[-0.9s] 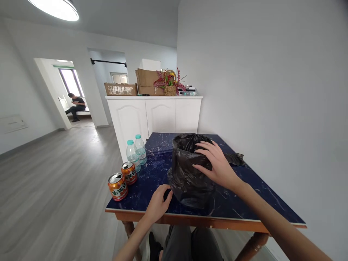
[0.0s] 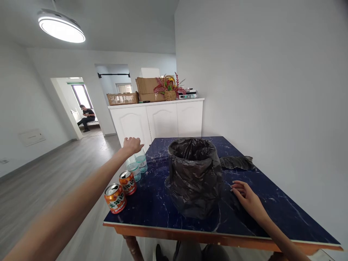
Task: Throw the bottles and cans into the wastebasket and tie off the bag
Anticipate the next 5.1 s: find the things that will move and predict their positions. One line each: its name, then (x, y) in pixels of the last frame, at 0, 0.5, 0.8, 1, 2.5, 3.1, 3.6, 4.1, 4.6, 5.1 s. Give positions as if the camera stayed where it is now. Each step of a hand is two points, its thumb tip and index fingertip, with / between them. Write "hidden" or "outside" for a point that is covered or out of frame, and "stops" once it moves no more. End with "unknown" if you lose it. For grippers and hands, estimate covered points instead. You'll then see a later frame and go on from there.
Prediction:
clear plastic bottle with teal cap: (141, 161) (165, 119) (181, 144) (180, 148) hidden hidden hidden hidden hidden hidden
clear plastic bottle with teal cap: (134, 169) (134, 169) (134, 169) (134, 169) (143, 139) (194, 151) (197, 158) stops
orange soda can: (128, 183) (128, 183) (128, 183) (128, 183) (128, 183) (128, 183) (128, 183) (133, 162) (186, 142) (192, 155)
left hand: (145, 145)/(142, 141) (162, 112)/(158, 100) (188, 136)/(183, 127) (187, 144)/(184, 137) (139, 136)/(135, 128) (201, 151)/(204, 148) (146, 145)/(145, 144) (136, 159)/(131, 151) (191, 147)/(188, 133) (139, 155)/(136, 149)

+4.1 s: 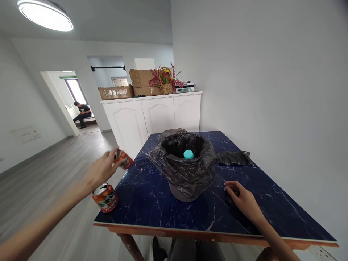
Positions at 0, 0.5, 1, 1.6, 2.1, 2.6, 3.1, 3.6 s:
orange soda can: (125, 160) (179, 139) (186, 153) (186, 153) (186, 153) (186, 153) (186, 153) hidden
orange soda can: (105, 198) (105, 198) (105, 198) (112, 190) (167, 132) (171, 142) (172, 151) hidden
black trash bag: (184, 165) (184, 165) (184, 165) (184, 165) (184, 165) (184, 165) (183, 164) (186, 140)
left hand: (125, 158)/(121, 149) (182, 146)/(180, 129) (126, 154)/(124, 147) (117, 186)/(110, 176) (172, 139)/(165, 122) (177, 141)/(177, 128) (153, 144)/(158, 156) (156, 124)/(156, 124)
right hand: (227, 188)/(226, 185) (227, 186)/(226, 185) (227, 187)/(225, 185) (227, 189)/(225, 187) (226, 187)/(225, 186) (225, 186)/(223, 185) (220, 158)/(210, 168) (212, 120)/(212, 125)

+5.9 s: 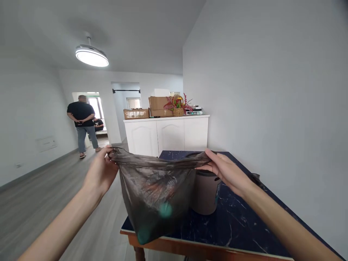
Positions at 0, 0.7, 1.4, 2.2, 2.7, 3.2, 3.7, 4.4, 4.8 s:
orange soda can: hidden (172, 196) (168, 204) hidden hidden hidden hidden hidden hidden
black trash bag: (158, 192) (173, 226) (179, 235) (181, 234) (182, 234) (181, 233) (183, 235) (183, 230) (181, 220)

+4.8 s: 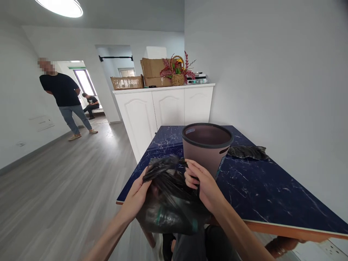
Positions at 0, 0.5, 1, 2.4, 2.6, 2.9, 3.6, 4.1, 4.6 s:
black trash bag: (171, 199) (174, 199) (175, 198) (178, 207) (178, 209) (179, 217) (186, 213) (183, 204) (181, 202)
left hand: (153, 173)/(159, 174) (148, 163)/(146, 187) (147, 161)/(141, 180) (151, 170)/(152, 179) unknown
right hand: (188, 161)/(184, 163) (202, 166)/(195, 164) (211, 195)/(208, 189) (194, 161)/(194, 180) (178, 171)/(182, 186) (175, 188)/(179, 199) (189, 173)/(186, 184) unknown

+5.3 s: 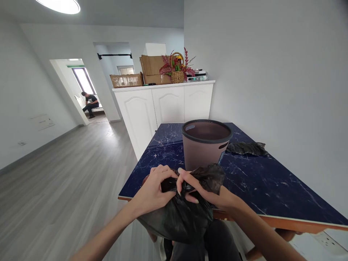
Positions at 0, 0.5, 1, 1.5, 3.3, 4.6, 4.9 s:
black trash bag: (179, 208) (178, 207) (172, 204) (169, 202) hidden (272, 166) (272, 166)
left hand: (172, 189)/(177, 190) (171, 181)/(173, 186) (176, 169)/(180, 179) (159, 161)/(160, 169) (173, 166)/(174, 171) (175, 170)/(175, 175) (175, 170)/(175, 175)
right hand: (180, 173)/(180, 196) (186, 183)/(179, 180) (184, 174)/(179, 175) (194, 203)/(186, 196) unknown

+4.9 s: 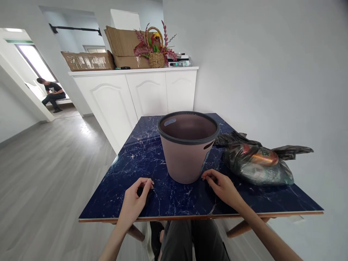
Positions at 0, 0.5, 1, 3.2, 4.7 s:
folded black trash bag: (226, 139) (226, 139) (226, 139) (225, 142) (222, 244)
left hand: (152, 181)/(153, 186) (152, 181)/(153, 185) (152, 182)/(153, 183) (150, 183)/(151, 185) (171, 259)/(180, 222)
right hand: (206, 176)/(203, 177) (207, 175)/(204, 177) (207, 174)/(205, 177) (203, 157)/(203, 148) unknown

